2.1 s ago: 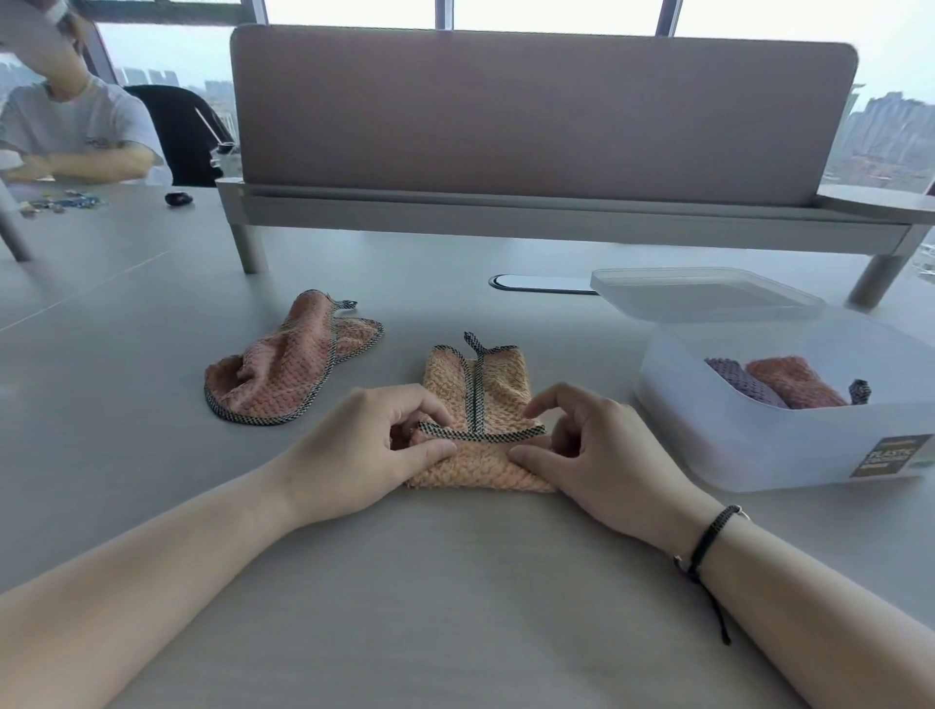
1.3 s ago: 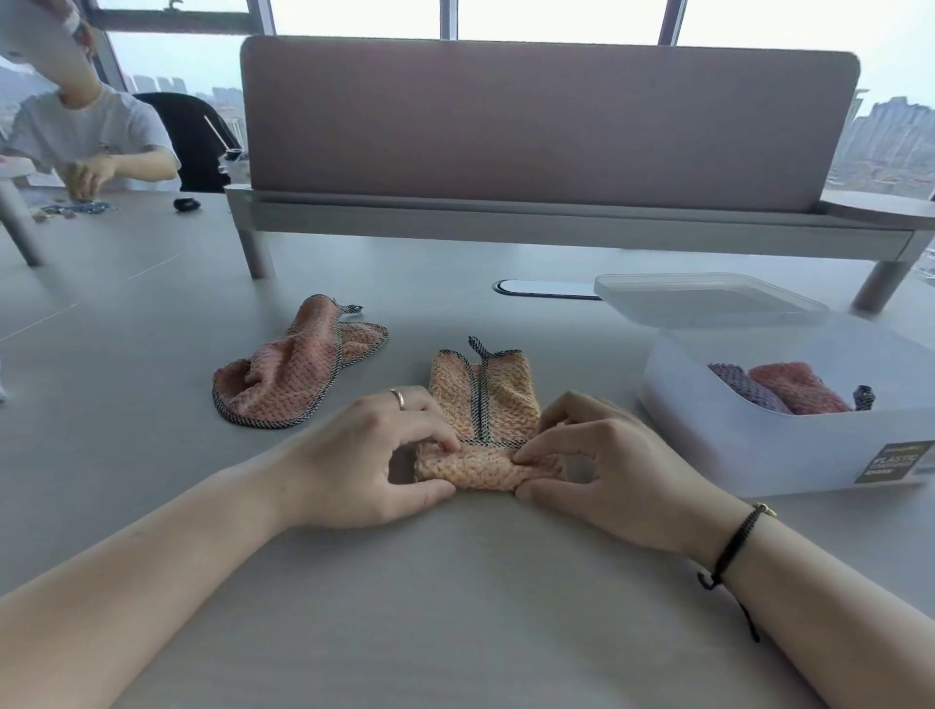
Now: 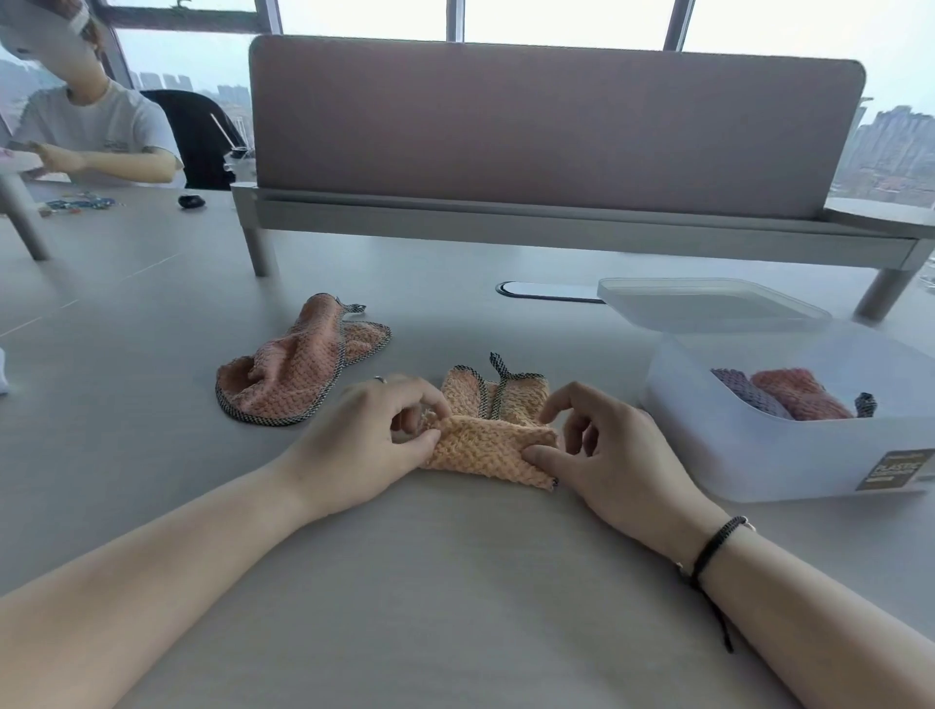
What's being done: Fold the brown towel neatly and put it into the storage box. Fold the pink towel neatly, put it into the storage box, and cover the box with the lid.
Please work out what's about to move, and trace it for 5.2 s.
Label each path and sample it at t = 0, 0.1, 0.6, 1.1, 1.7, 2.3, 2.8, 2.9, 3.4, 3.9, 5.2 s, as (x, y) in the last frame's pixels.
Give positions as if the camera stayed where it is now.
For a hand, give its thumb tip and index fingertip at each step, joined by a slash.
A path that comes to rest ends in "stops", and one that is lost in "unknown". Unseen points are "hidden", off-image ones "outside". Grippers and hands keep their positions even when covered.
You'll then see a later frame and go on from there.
orange-brown towel: (489, 431) (489, 433) (488, 432) (491, 427) (487, 441) (490, 447) (548, 430) (599, 385) (777, 360) (690, 394) (713, 374)
pink towel: (297, 364) (297, 364) (297, 364) (297, 364) (297, 364) (297, 364) (297, 364) (297, 364) (297, 364) (297, 364) (518, 360)
left hand: (437, 434)/(447, 417) (435, 432)/(468, 422) (456, 485)/(482, 421) (443, 422)/(450, 413) (452, 404)/(442, 397) (472, 426)/(448, 419) (549, 369)/(513, 345) (612, 318)/(573, 296) (773, 311)/(782, 305) (694, 364)/(698, 367) (451, 445)/(486, 404)
right hand: (529, 453)/(547, 430) (531, 450)/(534, 443) (511, 490)/(506, 431) (519, 484)/(528, 434) (519, 420)/(544, 413) (520, 440)/(553, 440) (590, 462)/(619, 444) (650, 417)/(685, 411) (826, 381)/(814, 373) (750, 406)/(743, 418) (480, 451)/(483, 401)

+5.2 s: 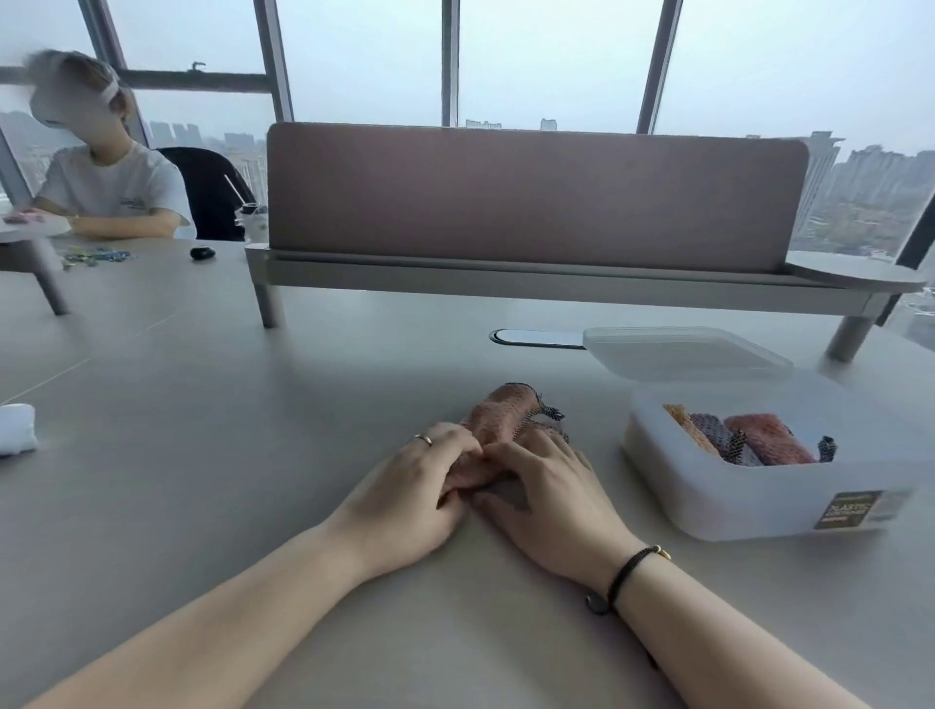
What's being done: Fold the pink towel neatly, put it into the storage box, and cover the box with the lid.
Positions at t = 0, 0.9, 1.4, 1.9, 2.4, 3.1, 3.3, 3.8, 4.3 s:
pink towel: (504, 424) (501, 547) (447, 707) hidden (452, 598) (446, 520) (446, 528) stops
left hand: (448, 494)/(480, 454) (437, 393)/(475, 372) (354, 381)/(419, 381) (177, 332)/(248, 301) (364, 429)/(355, 436) (360, 418)/(358, 415) (358, 443)/(354, 439) (361, 460)/(356, 450) (364, 469)/(364, 458)
right hand: (474, 499)/(477, 452) (504, 389)/(539, 414) (598, 447)/(596, 454) (874, 451)/(861, 411) (572, 431)/(577, 414) (550, 431)/(558, 433) (544, 467)/(558, 463) (550, 470)/(551, 466) (553, 475)/(539, 477)

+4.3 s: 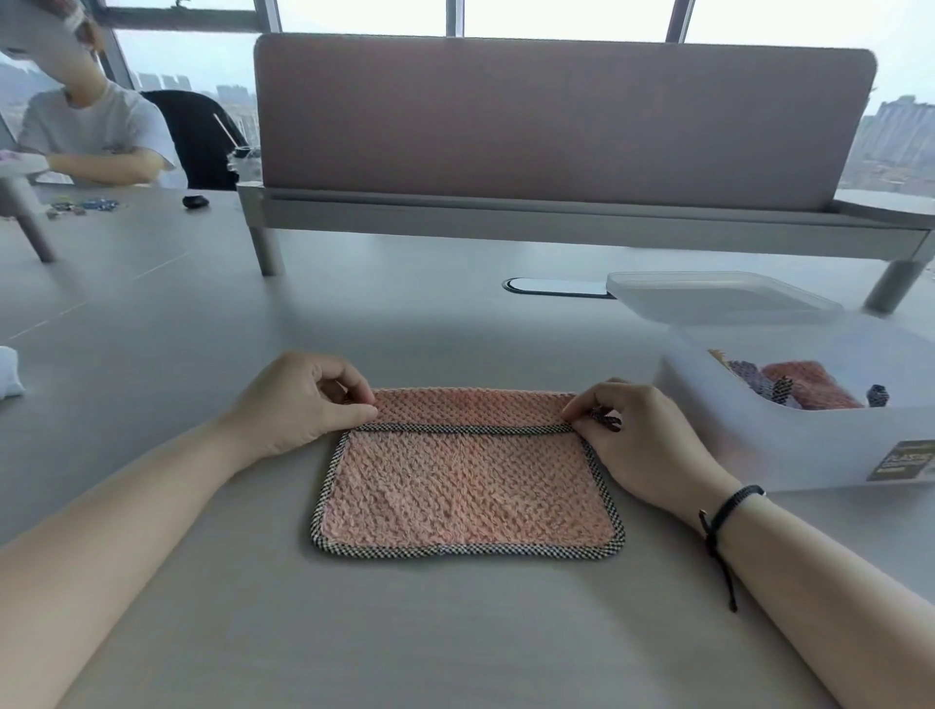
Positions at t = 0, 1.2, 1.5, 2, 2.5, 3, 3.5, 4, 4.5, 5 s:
pink towel: (467, 474) (480, 421) (481, 409) (470, 404) (489, 464) (479, 470) (484, 467) (482, 462) (484, 454) (480, 453)
left hand: (373, 416)/(372, 404) (429, 465)/(442, 462) (402, 419)/(418, 410) (390, 396)/(398, 389) (469, 463)/(441, 482) (483, 468)/(487, 393) (486, 463)/(495, 393) (488, 471)/(487, 385) (482, 540)/(497, 408) (442, 406)/(453, 404)
right hand: (577, 423)/(563, 425) (511, 477)/(534, 463) (556, 426)/(565, 425) (566, 413)/(558, 411) (512, 425)/(545, 404) (487, 480)/(506, 394) (499, 516)/(490, 409) (504, 540)/(477, 427) (515, 462)/(483, 418) (533, 564)/(492, 508)

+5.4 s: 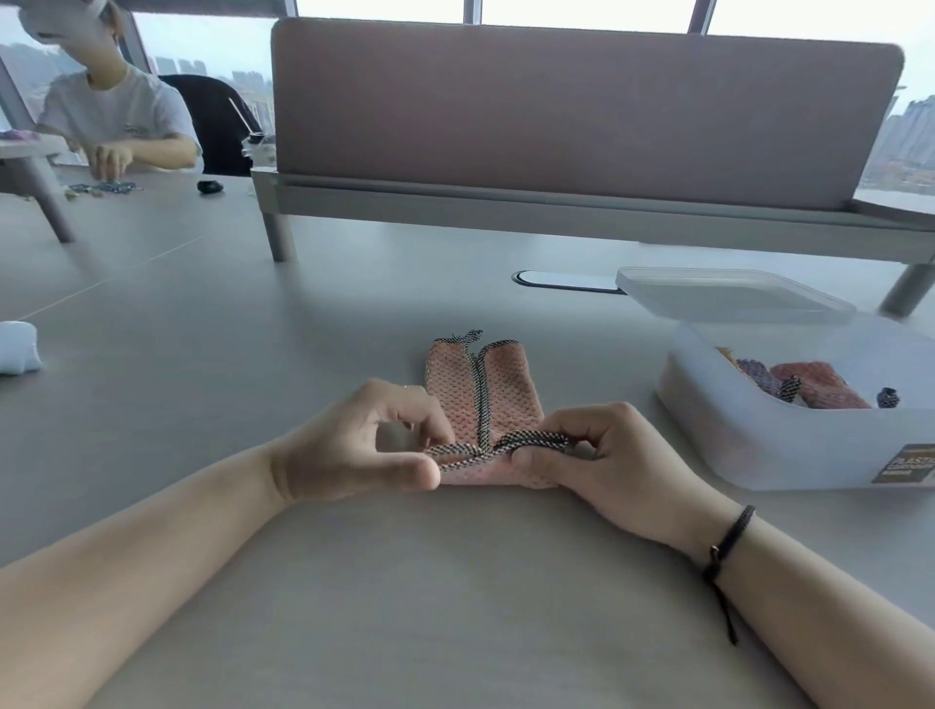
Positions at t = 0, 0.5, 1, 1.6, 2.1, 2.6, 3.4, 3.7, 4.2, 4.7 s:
pink towel: (484, 417) (482, 414) (483, 411) (485, 410) (485, 402) (491, 408) (506, 415) (499, 401) (499, 408) (495, 409)
left hand: (453, 458)/(453, 454) (466, 435)/(465, 433) (462, 438)/(461, 405) (486, 471)/(475, 441) (447, 434)/(472, 411) (449, 414)/(457, 386) (496, 451)/(511, 412) (497, 490)/(526, 406) (468, 432)/(482, 392) (463, 386)/(451, 382)
right hand: (513, 460)/(522, 463) (507, 436)/(513, 402) (509, 425)/(534, 415) (501, 466)/(496, 441) (504, 463)/(513, 440) (530, 424)/(535, 406) (531, 415)/(543, 405) (508, 448)/(507, 429) (529, 412)/(537, 407) (525, 399)/(548, 391)

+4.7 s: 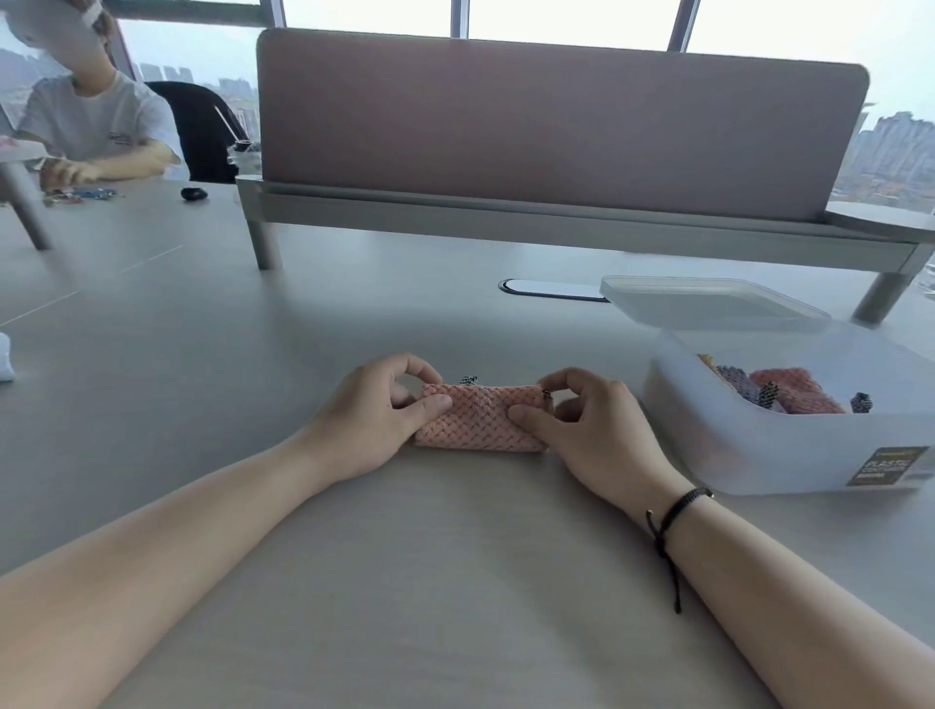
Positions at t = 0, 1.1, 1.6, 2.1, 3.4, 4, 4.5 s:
pink towel: (481, 417) (496, 417) (747, 331) (764, 385) (601, 387) (601, 387) hidden
translucent plastic storage box: (792, 414) (792, 414) (792, 414) (792, 414) (609, 427) (623, 430) (633, 435)
translucent box lid: (713, 303) (713, 303) (713, 303) (713, 303) (713, 303) (597, 247) (595, 376)
left hand: (449, 395)/(437, 390) (473, 389)/(462, 359) (724, 273)/(713, 253) (744, 344)/(777, 366) (539, 301)/(516, 294) (484, 284)/(515, 285) (513, 317)/(544, 331)
right hand: (510, 407)/(533, 398) (539, 419)/(568, 448) (804, 377)/(848, 366) (817, 387)/(791, 391) (720, 367)/(719, 331) (813, 321)/(702, 329) (754, 344)/(697, 348)

